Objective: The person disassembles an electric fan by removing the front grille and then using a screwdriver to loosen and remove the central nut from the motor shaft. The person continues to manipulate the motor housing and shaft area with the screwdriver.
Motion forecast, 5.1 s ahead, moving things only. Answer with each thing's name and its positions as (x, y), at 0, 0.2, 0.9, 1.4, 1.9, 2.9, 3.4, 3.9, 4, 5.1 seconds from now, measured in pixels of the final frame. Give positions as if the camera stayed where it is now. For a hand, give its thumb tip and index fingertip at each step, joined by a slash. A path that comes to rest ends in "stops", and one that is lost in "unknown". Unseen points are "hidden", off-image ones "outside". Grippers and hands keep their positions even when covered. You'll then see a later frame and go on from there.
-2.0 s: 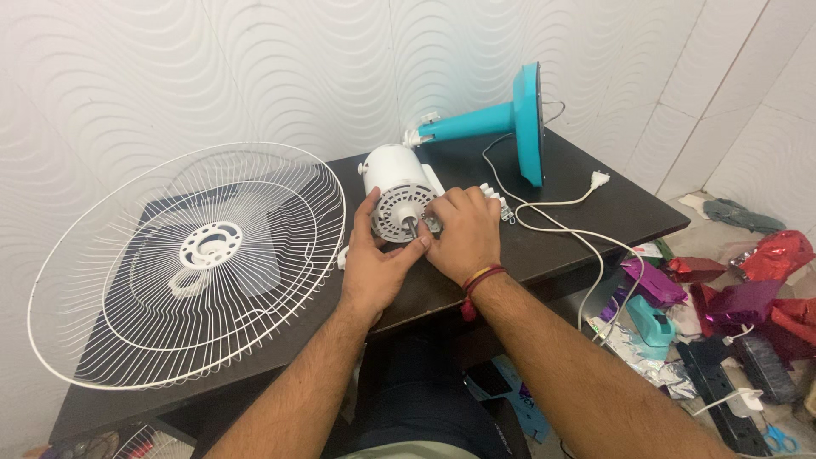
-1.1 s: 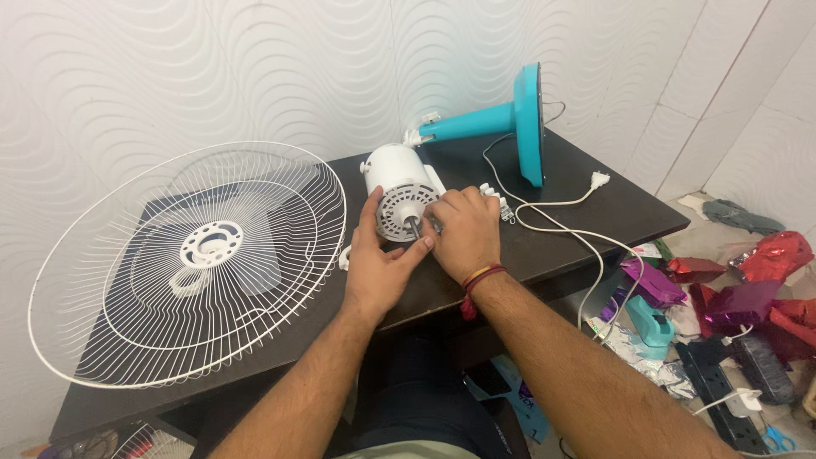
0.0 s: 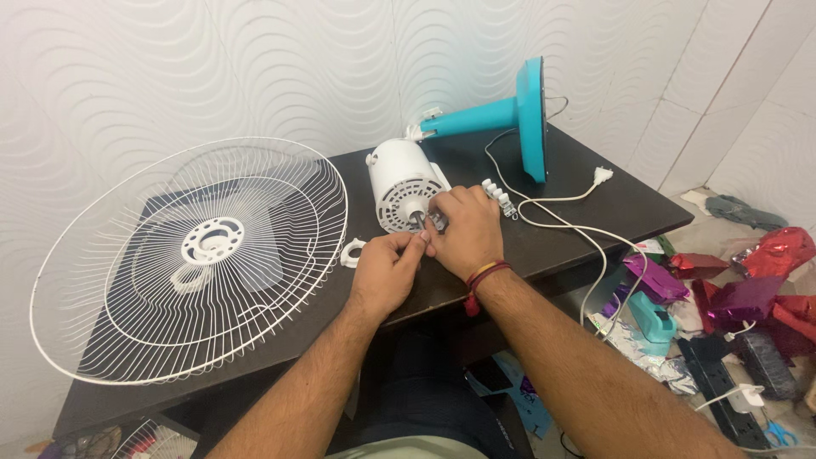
left hand: (424, 238)/(431, 256) (424, 237)/(430, 256) (383, 239)/(361, 199) (388, 242)/(374, 203) (390, 241)/(376, 203) (417, 250)/(412, 198) (410, 278)/(416, 245) (408, 292)/(403, 271) (409, 293)/(402, 270) (435, 237)/(425, 256)

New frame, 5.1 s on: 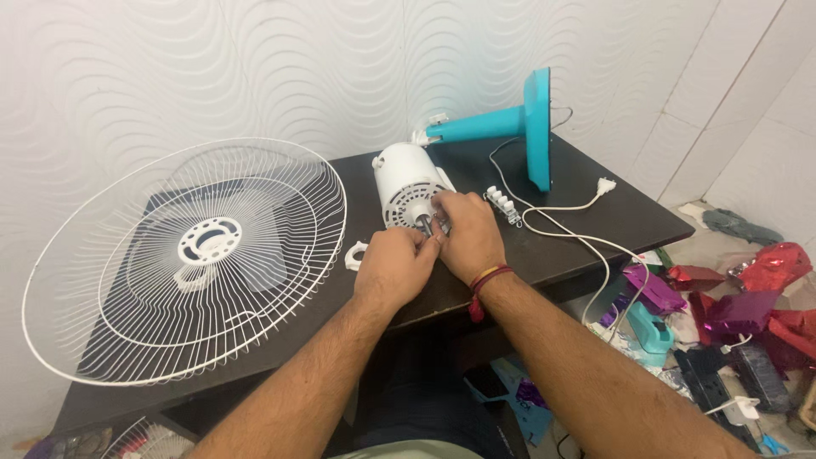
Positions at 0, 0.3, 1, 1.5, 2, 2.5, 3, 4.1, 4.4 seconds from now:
left hand: (438, 241)/(427, 260) (436, 240)/(429, 257) (435, 242)/(427, 256) (392, 310)/(376, 267) (397, 313)/(373, 274) (401, 313)/(375, 274) (400, 308)/(370, 257) (386, 263)/(419, 249) (398, 259)/(413, 253)
right hand: (436, 222)/(435, 205) (436, 218)/(438, 199) (440, 223)/(442, 213) (394, 245)/(395, 239) (372, 251)/(372, 247) (370, 252)/(369, 249) (387, 235)/(373, 227) (470, 203)/(474, 202) (446, 224)/(462, 217)

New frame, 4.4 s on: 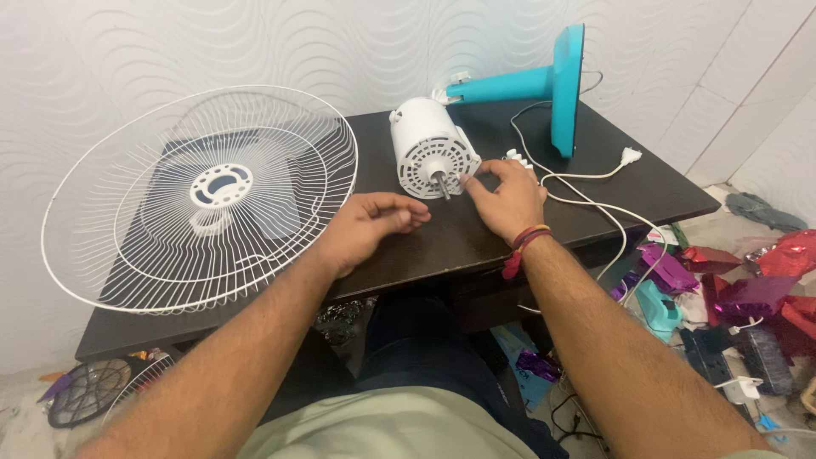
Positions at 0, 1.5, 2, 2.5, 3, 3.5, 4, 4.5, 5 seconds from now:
yellow-handled screwdriver: hidden (490, 166) (465, 179) (460, 178) (460, 184) (467, 185) (466, 179) (473, 178) (465, 162)
left hand: (411, 213)/(426, 208) (416, 241)/(438, 217) (426, 253)/(441, 205) (436, 250)/(450, 181) (433, 234)/(437, 187) (433, 229)/(448, 181) (429, 222)/(432, 224) (420, 218)/(426, 212) (415, 223)/(398, 171)
right hand: (461, 182)/(477, 177) (487, 179)/(482, 155) (460, 185)/(460, 178) (460, 185)/(460, 167) (461, 193)/(460, 182) (466, 191)/(463, 184) (473, 187)/(472, 187) (447, 177)/(453, 191) (446, 166)/(438, 172)

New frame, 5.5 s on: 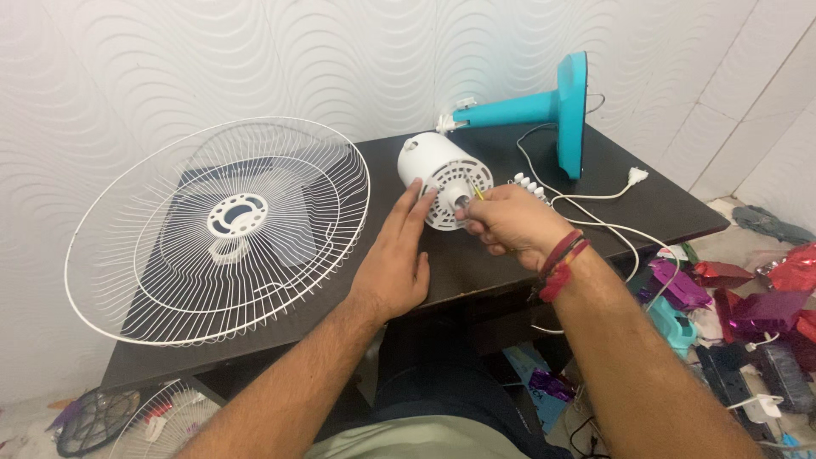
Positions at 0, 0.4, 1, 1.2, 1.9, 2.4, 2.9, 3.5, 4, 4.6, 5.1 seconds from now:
white fan motor housing with shaft: (444, 180) (449, 181) (449, 185) (449, 190) stops
yellow-handled screwdriver: (479, 195) (474, 205) (489, 186) (498, 183) (506, 235) (499, 222) (492, 224) (488, 224) (493, 227) (490, 219) (487, 225)
left hand: (420, 256)/(431, 189) (416, 266)/(440, 191) (437, 267)/(422, 180) (456, 256)/(438, 166) (445, 226)/(449, 168) (440, 227)/(459, 183) (443, 234)/(454, 183) stops
right hand: (462, 211)/(459, 223) (470, 217)/(484, 208) (475, 198)/(474, 212) (483, 192)/(484, 210) (486, 209)/(489, 224) (480, 229)/(477, 240) (492, 231)/(490, 229) (487, 228)/(492, 228) (482, 228)/(483, 220) (501, 225)/(507, 231) (497, 226)/(502, 231)

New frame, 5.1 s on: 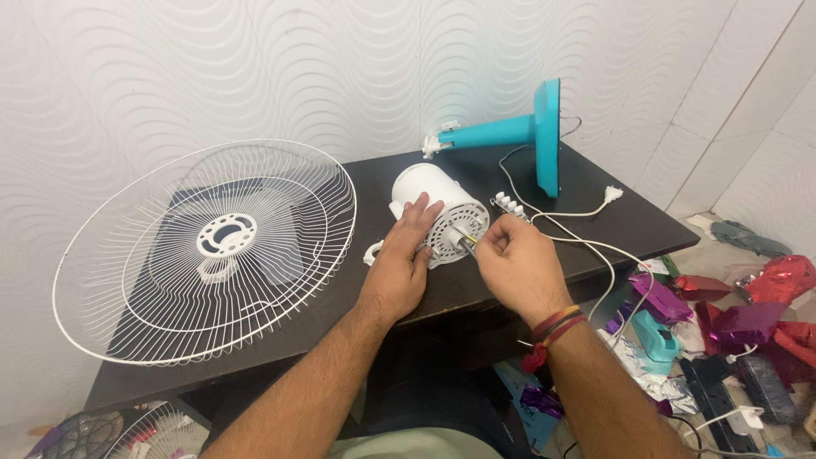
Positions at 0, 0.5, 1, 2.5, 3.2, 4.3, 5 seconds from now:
left hand: (429, 249)/(441, 204) (431, 236)/(443, 202) (439, 221)/(446, 184) (437, 232)/(462, 196) (440, 234)/(461, 194) (437, 228)/(454, 194) (435, 229)/(451, 194)
right hand: (482, 241)/(488, 245) (484, 234)/(482, 244) (481, 243)/(465, 238) (471, 239)/(465, 246) (462, 243)/(464, 239) (479, 235)/(467, 245) (467, 242)/(455, 228)

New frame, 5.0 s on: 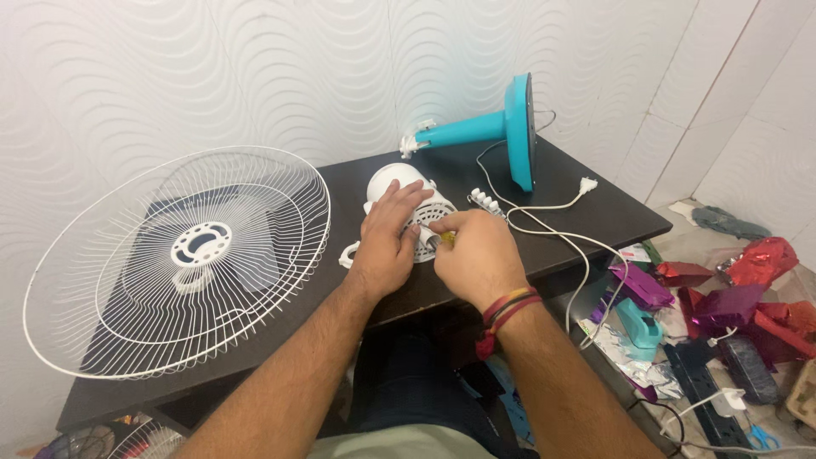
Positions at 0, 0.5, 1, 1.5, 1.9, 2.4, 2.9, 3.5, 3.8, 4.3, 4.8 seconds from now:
yellow-handled screwdriver: (444, 236) (440, 232) (439, 235) (438, 235) (448, 236) (467, 225) (471, 221) (478, 215) (455, 221) (442, 242) (438, 236)
right hand: (445, 239)/(434, 226) (447, 231)/(449, 237) (446, 232)/(454, 243) (441, 234)/(455, 237) (440, 237)/(449, 233) (453, 232)/(458, 226) (473, 234)/(470, 217) (477, 218)/(481, 212) (468, 227)/(469, 229) (440, 245)/(451, 245) (449, 229)/(453, 239)

